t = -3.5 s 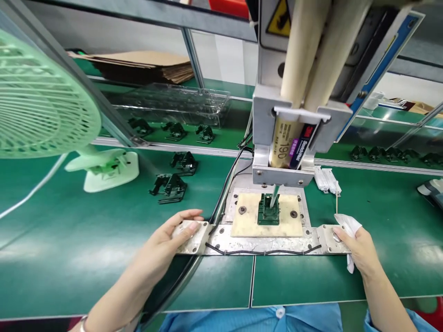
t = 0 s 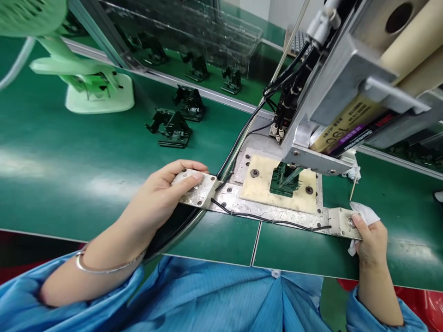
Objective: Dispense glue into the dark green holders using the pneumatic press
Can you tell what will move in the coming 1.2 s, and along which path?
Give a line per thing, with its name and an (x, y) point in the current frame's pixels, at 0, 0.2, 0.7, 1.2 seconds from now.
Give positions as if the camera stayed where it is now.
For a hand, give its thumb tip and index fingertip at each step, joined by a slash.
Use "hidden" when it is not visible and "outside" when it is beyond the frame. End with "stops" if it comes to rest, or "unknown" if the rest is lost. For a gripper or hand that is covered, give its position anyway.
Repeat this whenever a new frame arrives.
left hand: (210, 175)/(206, 171) (209, 175)/(205, 171) (249, 183)/(242, 155) (302, 193)/(294, 179)

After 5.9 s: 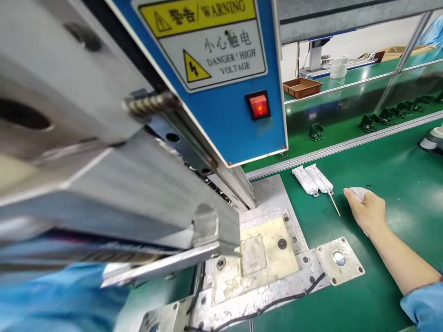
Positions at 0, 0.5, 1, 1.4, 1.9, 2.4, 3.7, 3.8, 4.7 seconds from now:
dark green plastic holder: hidden (242, 300) (253, 250) stops
white wiping cloth: (358, 194) (358, 196) (357, 194) (359, 194) (359, 193) (365, 213) (366, 228) stops
right hand: (345, 190)/(360, 205) (345, 194)/(363, 208) (345, 192)/(361, 206) (345, 192)/(363, 206) (346, 192)/(362, 203) (348, 206)/(357, 216) (343, 233)/(353, 215) stops

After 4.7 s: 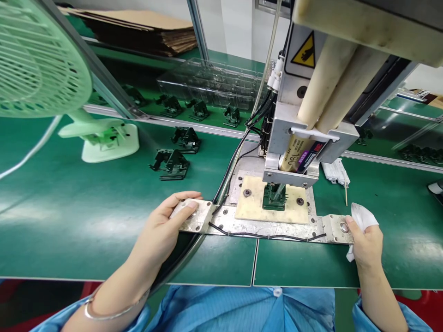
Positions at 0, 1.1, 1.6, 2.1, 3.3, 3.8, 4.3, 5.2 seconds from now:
dark green plastic holder: (274, 196) (274, 196) (274, 196) (274, 196) (264, 235) (283, 303) (286, 304) (225, 192)
white wiping cloth: (363, 219) (362, 219) (363, 220) (362, 218) (370, 220) outside (326, 321) hidden
left hand: (200, 202)/(198, 196) (201, 201)/(199, 197) (201, 202)/(199, 196) (200, 202)/(199, 197) (285, 227)/(262, 231) outside/(294, 282) outside/(297, 297) (222, 206)/(222, 169)
right hand: (346, 215)/(353, 208) (344, 215)/(351, 209) (344, 215)/(351, 212) (345, 215)/(351, 210) (355, 215)/(360, 212) outside (305, 312)/outside unknown

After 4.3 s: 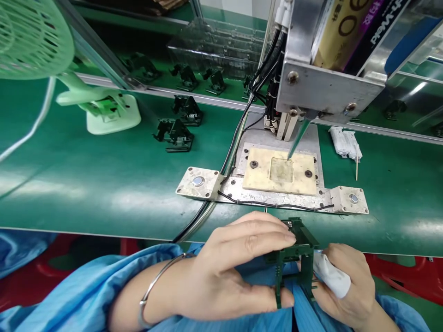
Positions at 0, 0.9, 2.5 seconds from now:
dark green plastic holder: (294, 258) (229, 156) hidden
left hand: (298, 315)/(307, 249) (227, 171)/(224, 128) unknown

